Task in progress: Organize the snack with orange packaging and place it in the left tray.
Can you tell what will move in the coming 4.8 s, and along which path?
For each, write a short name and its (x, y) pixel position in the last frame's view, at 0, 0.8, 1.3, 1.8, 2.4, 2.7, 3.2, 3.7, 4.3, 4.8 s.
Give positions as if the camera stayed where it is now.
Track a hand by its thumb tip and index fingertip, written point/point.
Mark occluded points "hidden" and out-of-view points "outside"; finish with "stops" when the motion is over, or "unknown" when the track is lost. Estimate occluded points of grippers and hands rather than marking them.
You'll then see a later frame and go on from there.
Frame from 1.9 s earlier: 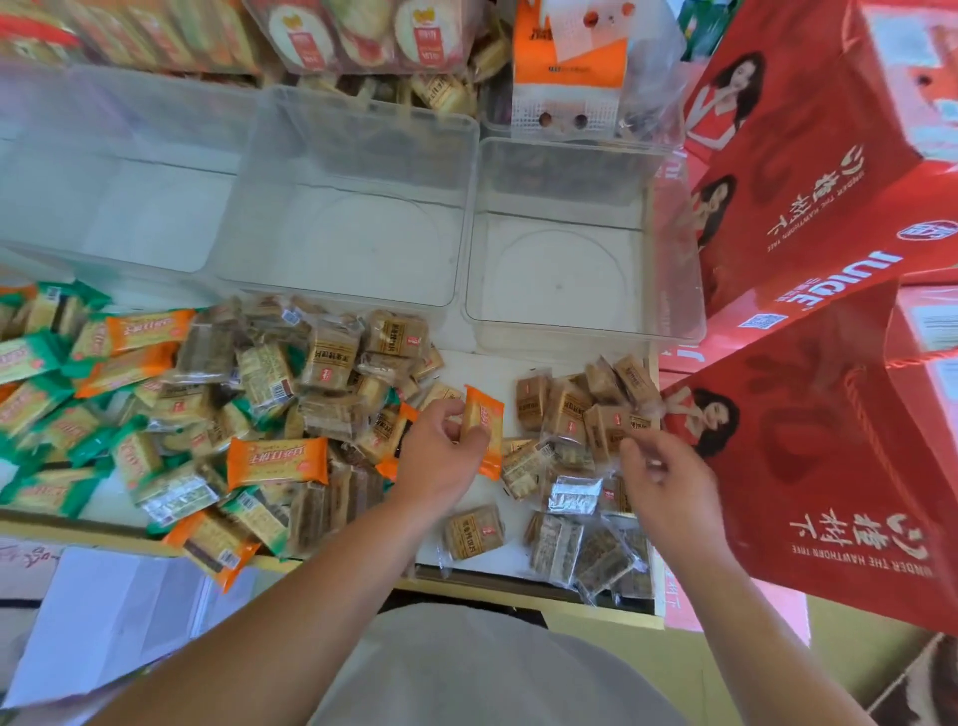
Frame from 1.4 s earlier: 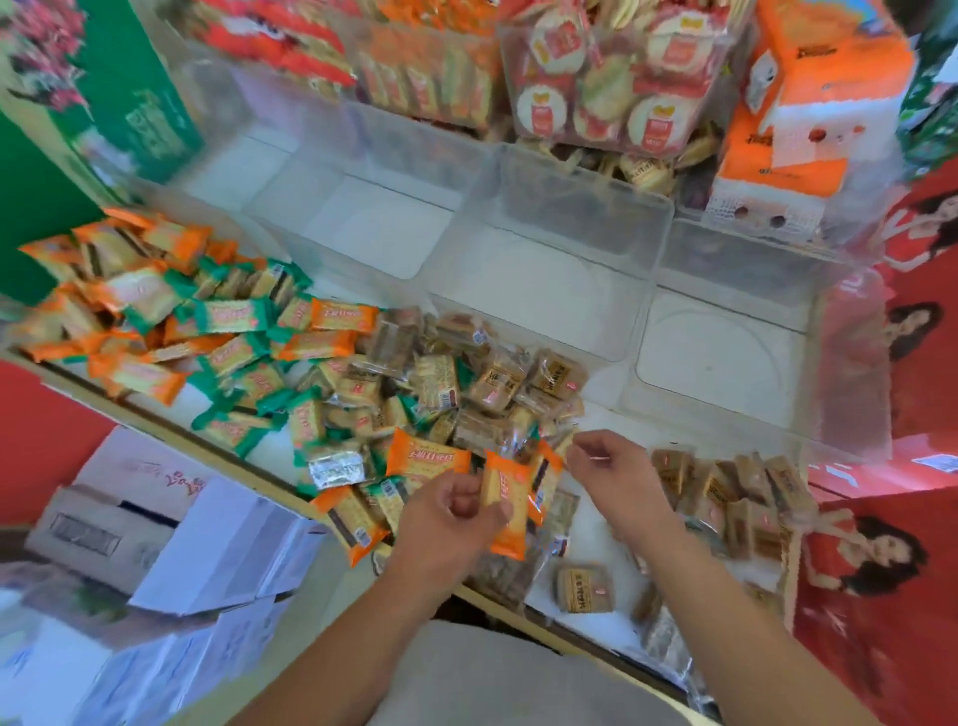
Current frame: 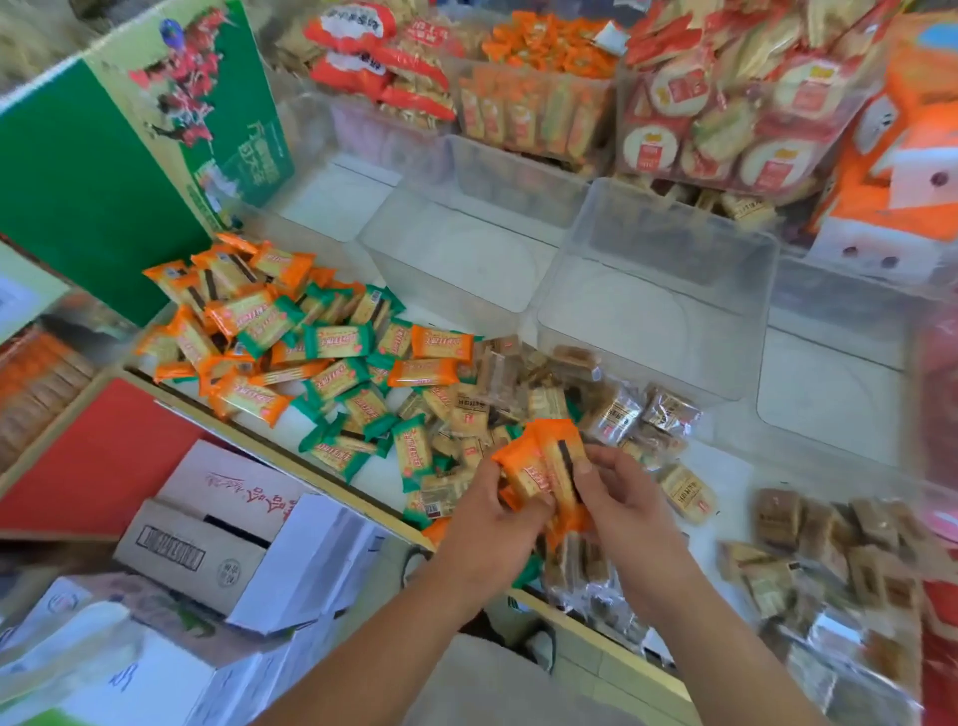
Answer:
orange cracker packet: (524, 467) (306, 309) (255, 248) (257, 247) (257, 247) hidden hidden hidden hidden hidden
orange cracker packet: (563, 461) (332, 315) (307, 282) stops
orange cracker packets: (434, 356) (434, 356) (428, 347) (435, 346) (307, 304) (257, 243) (270, 252) stops
brown biscuit packet: hidden hidden hidden hidden (408, 332) (408, 332) (408, 332) (420, 345) (449, 376) (484, 417)
left hand: (549, 489)/(535, 452) (301, 290)/(291, 287) (277, 286)/(273, 265) (308, 377)/(314, 369) (302, 310)/(299, 297) (248, 248)/(235, 245) (372, 371)/(378, 355) (419, 367)/(426, 329) (410, 388)/(409, 361) (432, 411)/(419, 388)
right hand: (577, 460)/(574, 449) (356, 334)/(350, 330) (400, 346)/(418, 327) (417, 348)/(430, 321) (302, 281)/(304, 287) (313, 295)/(307, 303) (415, 355)/(411, 353) (435, 377)/(430, 374) (444, 381)/(455, 384) (480, 431)/(486, 434)

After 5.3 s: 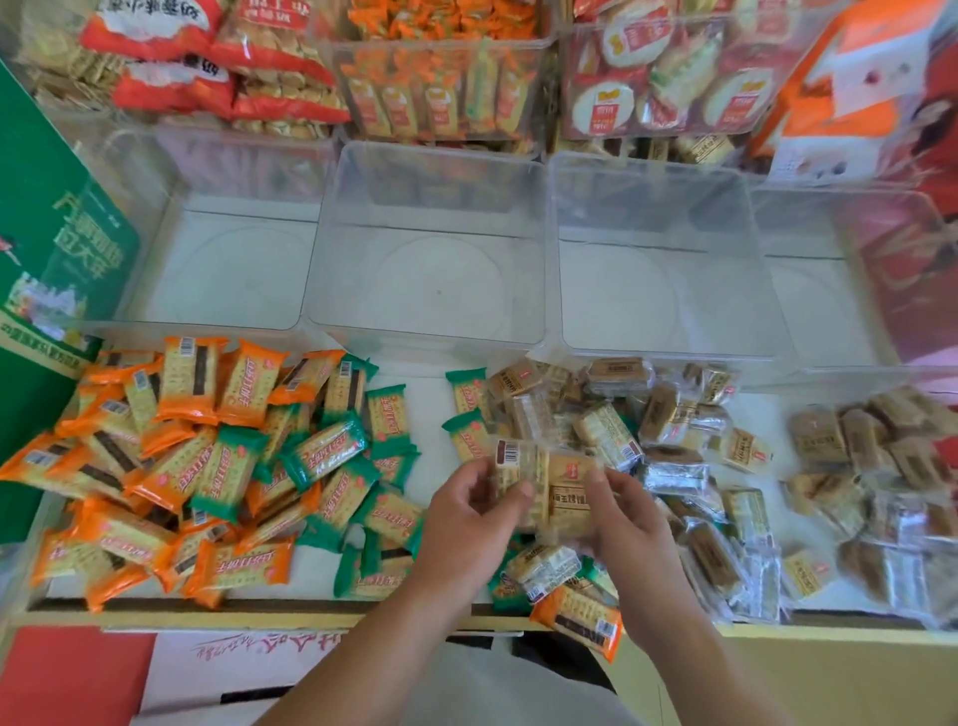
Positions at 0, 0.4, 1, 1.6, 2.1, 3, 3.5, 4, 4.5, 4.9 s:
brown biscuit packet: (569, 494) (631, 501) (670, 505) (805, 538) outside outside outside stops
brown biscuit packet: (513, 476) (609, 495) (645, 503) hidden hidden hidden hidden hidden hidden hidden
clear-wrapped brown biscuit packet: (531, 416) (531, 416) (542, 417) (760, 526) (847, 512) (825, 557) (775, 586) (786, 591) hidden hidden
clear-wrapped brown biscuit packets: hidden hidden hidden hidden (704, 567) (704, 567) (704, 567) (704, 567) (699, 556) (723, 534)
clear-wrapped brown biscuit packet: hidden hidden hidden hidden hidden hidden hidden hidden (735, 570) (740, 542)
brown biscuit packet: (805, 572) (805, 572) (805, 572) (805, 572) (805, 572) (805, 572) (805, 572) (811, 579) (831, 578) (849, 578)
left hand: (530, 484)/(524, 468) (594, 476)/(601, 505) (550, 430)/(526, 415) (772, 547)/(748, 509) (866, 507)/(826, 494) (851, 557)/(839, 535) (809, 635)/(793, 617) (799, 635)/(798, 620) (749, 588)/(690, 562) (768, 551)/(713, 533)
right hand: (587, 471)/(580, 470) (634, 490)/(637, 487) (666, 500)/(700, 488) (793, 525)/(800, 533) outside outside outside (852, 605)/(836, 587) (760, 559)/(785, 558) (778, 562)/(778, 539)

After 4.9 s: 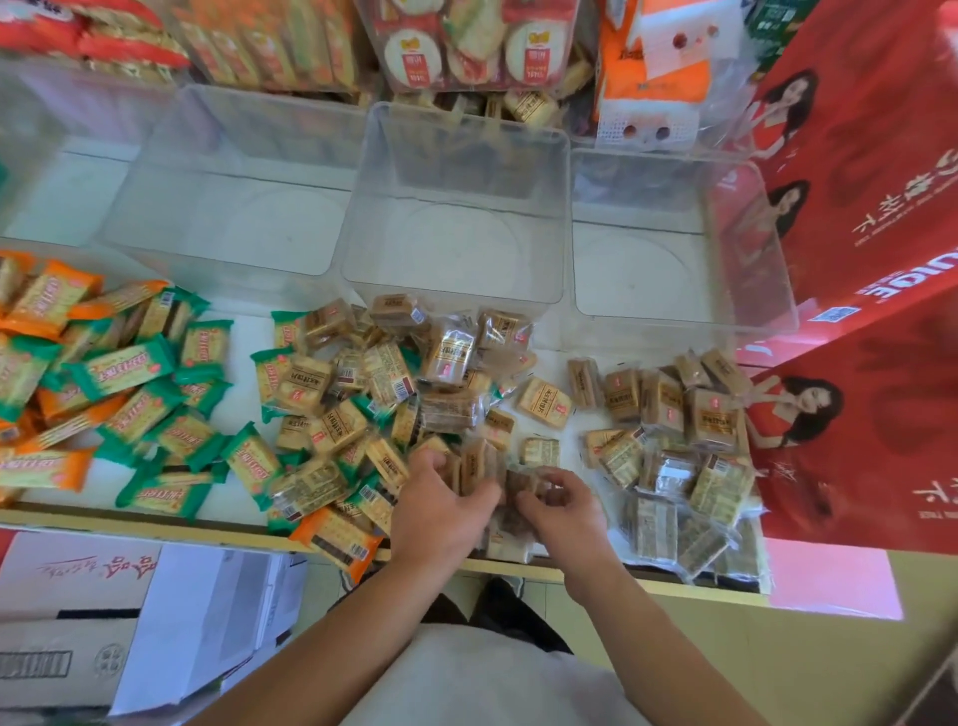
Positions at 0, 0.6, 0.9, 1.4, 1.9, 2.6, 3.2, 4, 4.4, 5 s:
orange cracker packet: (337, 540) (337, 540) (337, 540) (337, 540) (337, 540) (337, 540) (337, 540) (337, 540) (337, 540) (314, 534)
clear-wrapped brown biscuit packets: (479, 469) (631, 385) (629, 371) stops
clear-wrapped brown biscuit packet: (524, 488) (705, 414) (703, 417) (703, 417) (703, 417) (703, 417) (703, 417) hidden hidden hidden
brown biscuit packet: (592, 517) (605, 512) (605, 512) (567, 523) (577, 519) (591, 515) stops
tan biscuit packet: (539, 452) (539, 452) (539, 452) (539, 452) (539, 460) (594, 461) (660, 419) stops
tan biscuit packet: hidden hidden (459, 517) (459, 517) (461, 519) (519, 520) (581, 458) hidden hidden hidden
left hand: (491, 477)/(448, 460) (652, 393)/(621, 373) (611, 448)/(598, 421) (470, 559)/(469, 554) (465, 527)/(427, 517) (535, 534)/(492, 516) (594, 456)/(536, 442) (466, 488)/(472, 488) (389, 473)/(400, 473) (323, 538)/(284, 532)
right hand: (520, 496)/(531, 477) (728, 402)/(744, 389) (720, 450)/(724, 432) (562, 557)/(559, 520) (534, 478)/(536, 442) (596, 462)/(617, 433) (696, 445)/(701, 422) (517, 415)/(523, 391) (509, 433)/(531, 402) (374, 542)/(409, 501)

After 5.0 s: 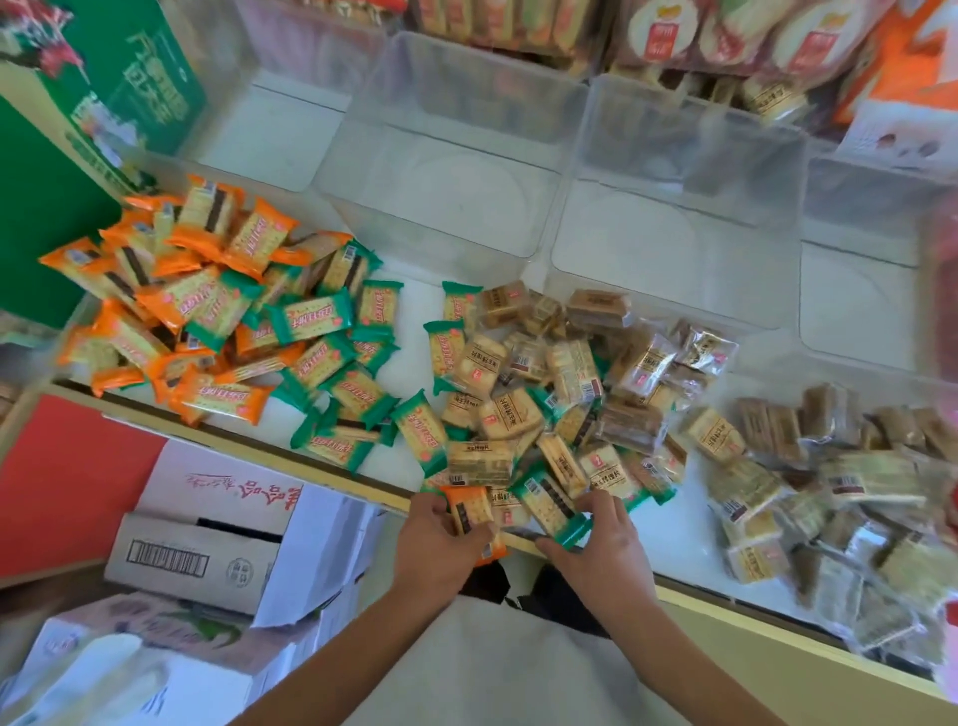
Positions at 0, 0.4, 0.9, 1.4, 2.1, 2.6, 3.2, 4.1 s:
orange cracker packet: (472, 515) (503, 516) (466, 472) (414, 456) (443, 416) hidden hidden (374, 329)
green cracker packet: (549, 504) (573, 507) (558, 467) (535, 433) (497, 379) (387, 366) (325, 281) (309, 314)
left hand: (490, 524)/(449, 508) (497, 509)/(476, 495) (460, 465)/(439, 463) (400, 439)/(394, 448) (443, 388)/(427, 401) (401, 358)/(370, 346) (288, 275)/(247, 237) (464, 337)/(452, 326)
right hand: (540, 539)/(575, 505) (569, 543)/(595, 504) (544, 496)/(575, 477) (517, 464)/(541, 436) (470, 399)/(500, 366) (407, 443)/(376, 384) (390, 324)/(391, 314) (465, 361)/(462, 348)

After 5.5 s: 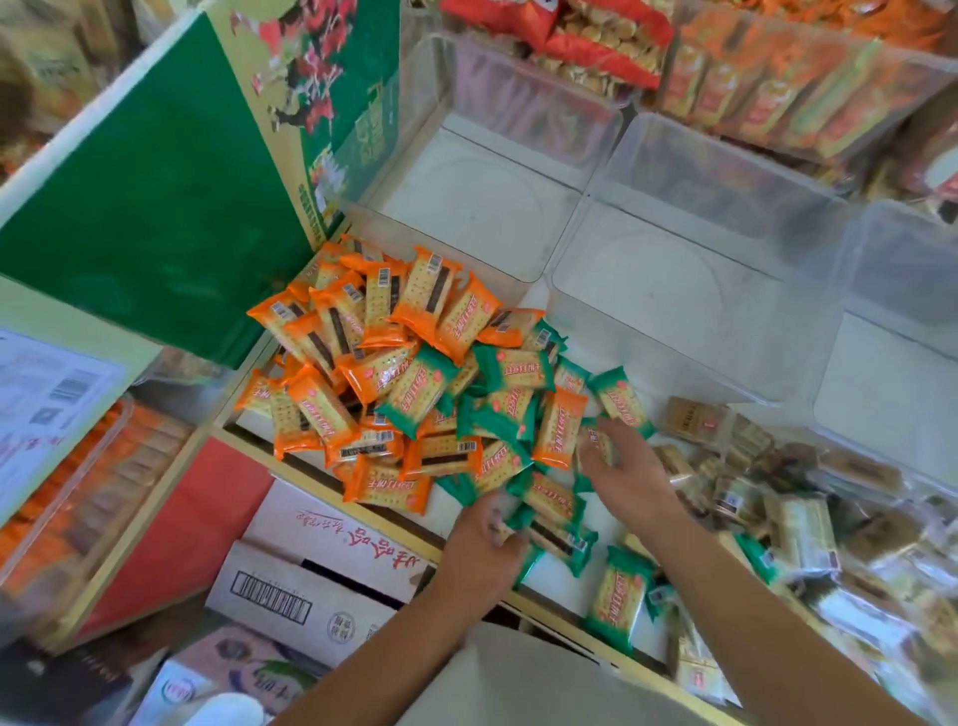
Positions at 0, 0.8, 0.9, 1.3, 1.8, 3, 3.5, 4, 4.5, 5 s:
tan biscuit packet: hidden (658, 478) (658, 478) (679, 475) (662, 425) (621, 486) (676, 531) (699, 534) (694, 526) (719, 525)
brown biscuit packet: hidden hidden hidden hidden hidden (678, 426) (786, 608) (730, 619) (792, 616) (759, 582)
left hand: (527, 533)/(522, 503) (496, 531)/(494, 504) (505, 535)/(498, 518) (657, 506)/(644, 458) (674, 450)/(643, 426) (613, 493)/(597, 486) (670, 524)/(656, 515) (693, 533)/(669, 507) (689, 544)/(659, 510) (724, 573)/(697, 531)
right hand: (581, 442)/(597, 413) (553, 503)/(542, 500) (587, 513)/(579, 508) (745, 600)/(730, 591) (778, 540)/(770, 527) (674, 451)/(692, 438) (756, 634)/(777, 611) (706, 644)/(756, 603) (770, 612)/(792, 613) (757, 598)/(782, 589)

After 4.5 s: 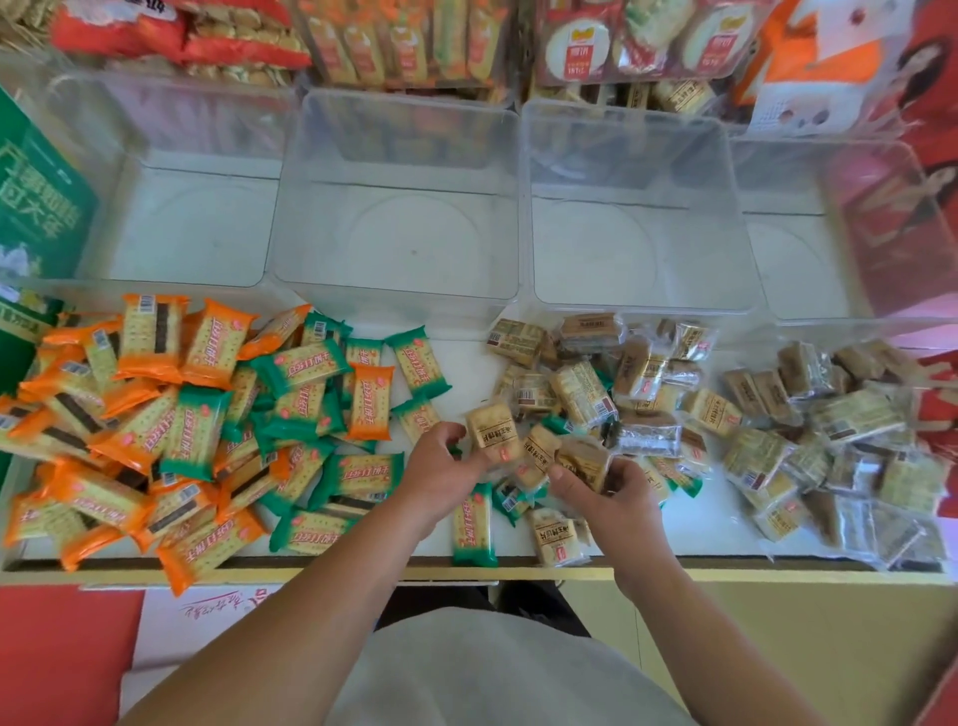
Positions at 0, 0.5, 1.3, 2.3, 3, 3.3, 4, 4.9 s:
tan biscuit packet: (493, 431) (507, 421) (570, 384) (852, 351) (785, 364) (785, 364) hidden hidden
brown biscuit packet: (581, 464) (554, 451) (620, 415) (906, 356) (914, 377) stops
brown biscuit packet: hidden hidden hidden (646, 373) (646, 373) (646, 373) (646, 373) (601, 349)
brown biscuit packet: hidden hidden hidden (694, 342) (694, 342) (694, 342) (693, 342) (712, 355)
left hand: (496, 449)/(473, 433) (526, 458)/(502, 435) (582, 428)/(530, 354) (854, 370)/(819, 350) (821, 443)/(757, 390) (806, 437)/(762, 406) (653, 422)/(636, 393) (611, 368)/(598, 359)
right hand: (551, 470)/(585, 462) (546, 464)/(574, 447) (614, 434)/(635, 406) (923, 360)/(931, 331) (927, 441)/(919, 424) (888, 451)/(875, 428) (711, 331)/(725, 323) (709, 361)/(735, 339)

